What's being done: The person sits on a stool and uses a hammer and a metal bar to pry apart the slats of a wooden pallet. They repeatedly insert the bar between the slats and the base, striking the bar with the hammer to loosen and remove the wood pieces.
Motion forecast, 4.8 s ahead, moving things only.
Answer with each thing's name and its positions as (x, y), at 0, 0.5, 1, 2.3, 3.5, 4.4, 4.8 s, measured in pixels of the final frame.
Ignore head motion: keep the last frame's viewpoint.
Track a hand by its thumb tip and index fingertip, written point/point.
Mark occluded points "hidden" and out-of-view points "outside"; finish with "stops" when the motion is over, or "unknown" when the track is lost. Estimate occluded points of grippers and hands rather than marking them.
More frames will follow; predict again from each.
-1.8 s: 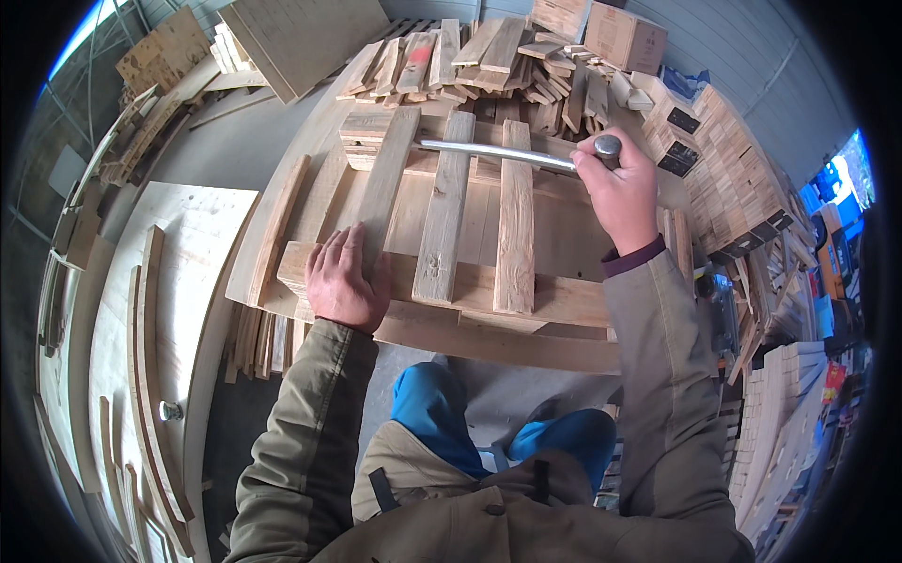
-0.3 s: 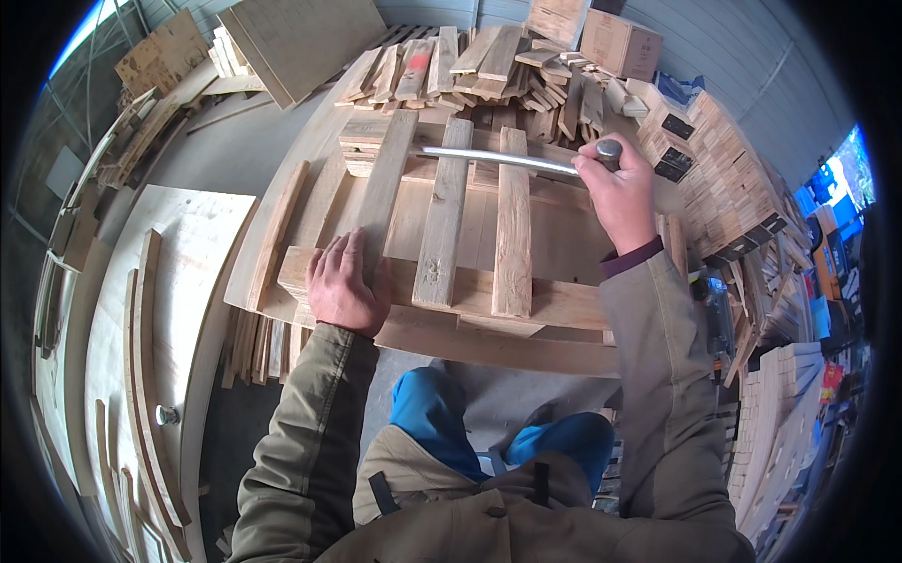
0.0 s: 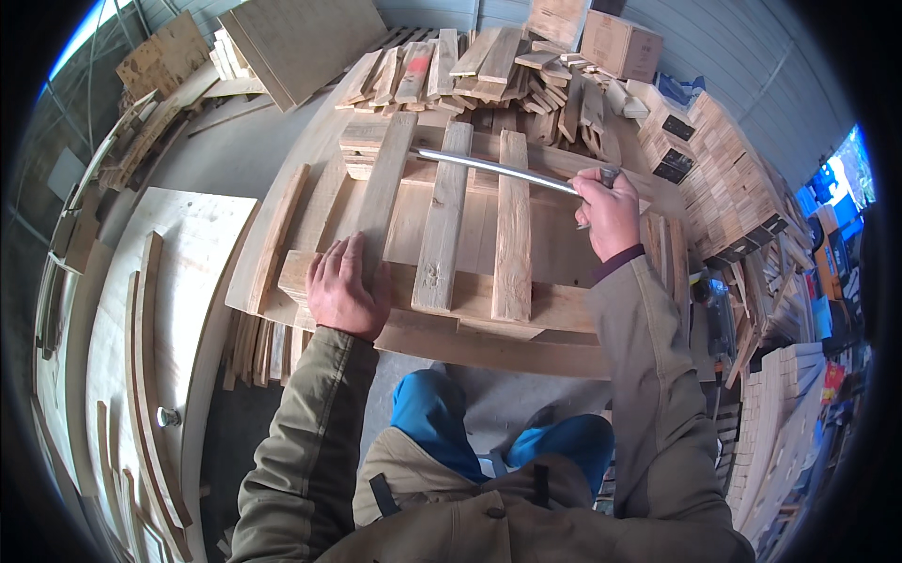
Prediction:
metal pry bar with T-handle: (507, 170) (501, 176) (508, 203) (515, 278) (495, 280) (514, 335) (503, 422)
smooth tan wooden slat: (383, 190) (378, 188) (381, 195) (377, 186) (358, 181) (347, 173) (345, 167)
left hand: (382, 266)/(360, 234) (382, 267)/(358, 233) (387, 263)/(362, 231) (396, 221)/(366, 212) (375, 201)/(355, 204) (368, 196)/(352, 201) (367, 197)/(357, 197)
right hand: (578, 178)/(582, 178) (578, 197)/(584, 194) (604, 215)/(611, 212) (624, 293)/(630, 289) (600, 305)/(607, 300) (609, 406)/(612, 397) (592, 461)/(593, 455)

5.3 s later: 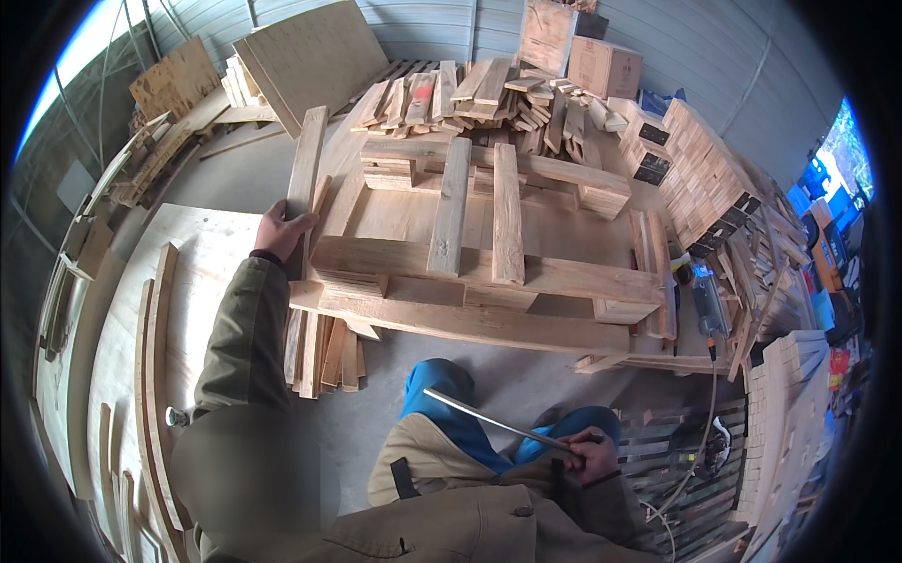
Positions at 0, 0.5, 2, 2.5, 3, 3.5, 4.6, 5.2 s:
metal pry bar with T-handle: (502, 424) (502, 422) (502, 424) (498, 423) (524, 420) (572, 354) (573, 277) (571, 277)
smooth tan wooden slat: (302, 186) (318, 218) (316, 219) (318, 228) stops
left hand: (313, 217)/(302, 210) (311, 252)/(297, 224) (300, 261)/(299, 251) (292, 211)/(283, 197) (465, 223)/(438, 192) (452, 217)/(433, 199) (468, 235)/(444, 199) (457, 224)/(443, 199)
right hand: (576, 447)/(576, 443) (577, 445)/(578, 440) (573, 449)/(574, 444) (569, 446)/(571, 443) (592, 454)/(595, 448) (655, 414)/(655, 407) (648, 300)/(652, 295) (646, 301)/(649, 298)

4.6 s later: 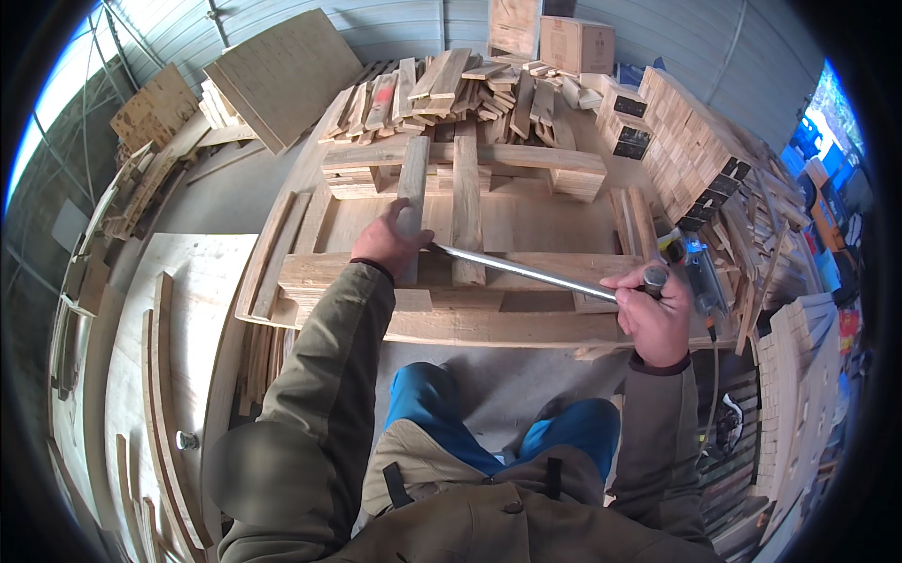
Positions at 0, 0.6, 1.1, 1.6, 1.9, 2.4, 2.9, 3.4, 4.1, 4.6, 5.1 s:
metal pry bar with T-handle: (536, 273) (533, 273) (526, 265) (525, 266) (532, 227) (495, 186) (501, 195) (494, 193) (499, 203) (497, 199) (500, 190)
left hand: (431, 237)/(405, 203) (419, 227)/(404, 202) (407, 219)/(402, 196) (412, 218)/(403, 200) (425, 227)/(404, 198) (427, 245)/(405, 198) (421, 243)/(401, 200) stops
right hand: (623, 291)/(627, 285) (620, 292)/(622, 289) (616, 273)/(621, 273) (620, 281)/(624, 279) (618, 242)/(621, 242) (560, 186)/(563, 191) (561, 198)/(562, 201) (554, 194)/(558, 198) (558, 210)/(564, 214) (555, 204)/(559, 209) (565, 196)/(570, 201)

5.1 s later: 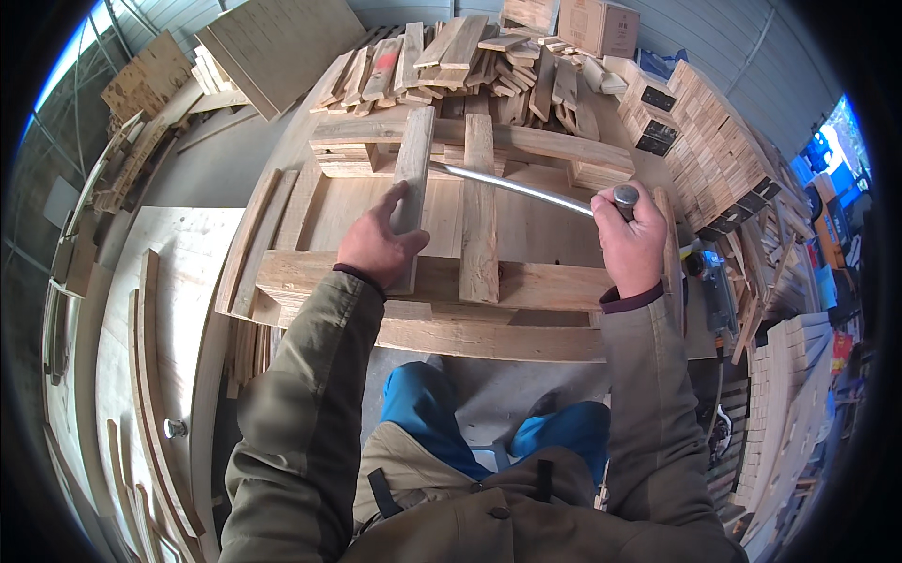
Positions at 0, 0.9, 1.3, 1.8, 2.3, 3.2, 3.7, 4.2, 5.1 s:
metal pry bar with T-handle: (521, 187) (517, 196) (521, 188) (517, 192) (540, 279) (587, 344) (615, 354) (618, 357) (615, 351)
grayish knotted wooden slat: (409, 193) (408, 192) (409, 189) (401, 180) (390, 171) (410, 169) (471, 183) (522, 180) (536, 215)
left hand: (419, 239)/(400, 187) (419, 235)/(400, 182) (416, 237)/(397, 187) (415, 226)/(392, 175) (407, 214)/(379, 168) (431, 227)/(392, 169) (471, 211)/(459, 183) (529, 235)/(509, 187) (520, 302)/(520, 271)
right hand: (597, 203)/(603, 210) (583, 212)/(589, 220) (597, 214)/(599, 225) (598, 227)/(600, 239) (633, 344)/(633, 354) (612, 441)/(613, 434) (628, 448)/(630, 444) stops

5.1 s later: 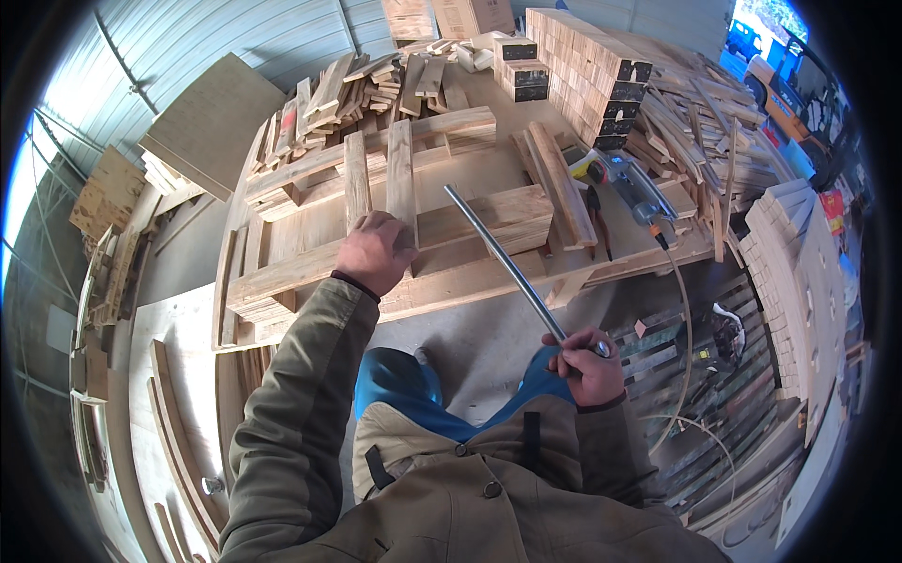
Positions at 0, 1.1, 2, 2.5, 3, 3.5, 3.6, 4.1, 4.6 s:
metal pry bar with T-handle: (507, 265) (454, 166) (399, 115) (418, 136) (416, 146) (425, 155) (431, 160) (429, 157) (436, 178)
left hand: (410, 254)/(402, 231) (420, 258)/(406, 220) (429, 260)/(412, 219) (429, 258)/(411, 217) stops
right hand: (570, 354)/(568, 346) (541, 211)/(536, 206) (436, 79)/(438, 73) (466, 108)/(471, 105) (473, 136)/(479, 133) (488, 152)/(491, 150) (496, 161)/(500, 159) (490, 154)/(494, 152) (515, 157)/(519, 157)

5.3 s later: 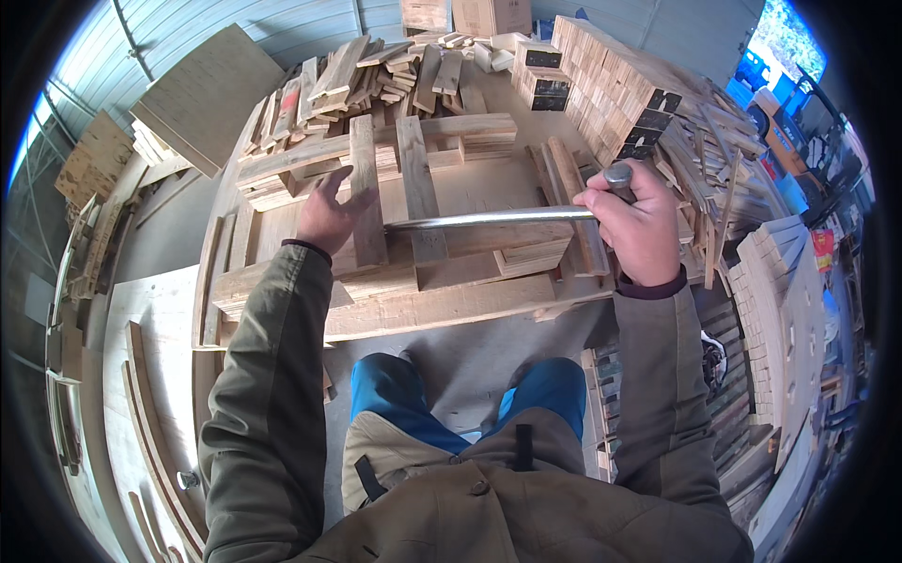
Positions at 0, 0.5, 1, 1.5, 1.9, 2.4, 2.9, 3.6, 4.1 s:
metal pry bar with T-handle: (496, 217) (492, 223) (480, 233) (489, 240) (509, 238) (538, 249) (571, 268) (588, 292) (579, 304)
grayish knotted wooden slat: (420, 189) (420, 189) (420, 189) (420, 189) (420, 189) (420, 189) (428, 171) (200, 268) (205, 278)
rough-grained pinkish wooden slat: (366, 189) (361, 193) (355, 190) (345, 185) (351, 179) (389, 186) (398, 183) (172, 278) (187, 279)
left hand: (374, 196)/(347, 171) (376, 182)/(348, 164) (368, 173)/(351, 167) (351, 170)/(334, 160) (359, 166)/(361, 170) (399, 168)/(401, 171) (414, 167)/(411, 166) (193, 286)/(184, 271) (197, 294)/(184, 281)
right hand: (591, 190)/(596, 188) (590, 208)/(596, 200) (581, 232)/(587, 227) (590, 254)/(595, 249) (606, 264)/(609, 260) (633, 294)/(639, 290) (654, 322)/(659, 318) (667, 354)/(667, 349) (668, 360)/(670, 353)

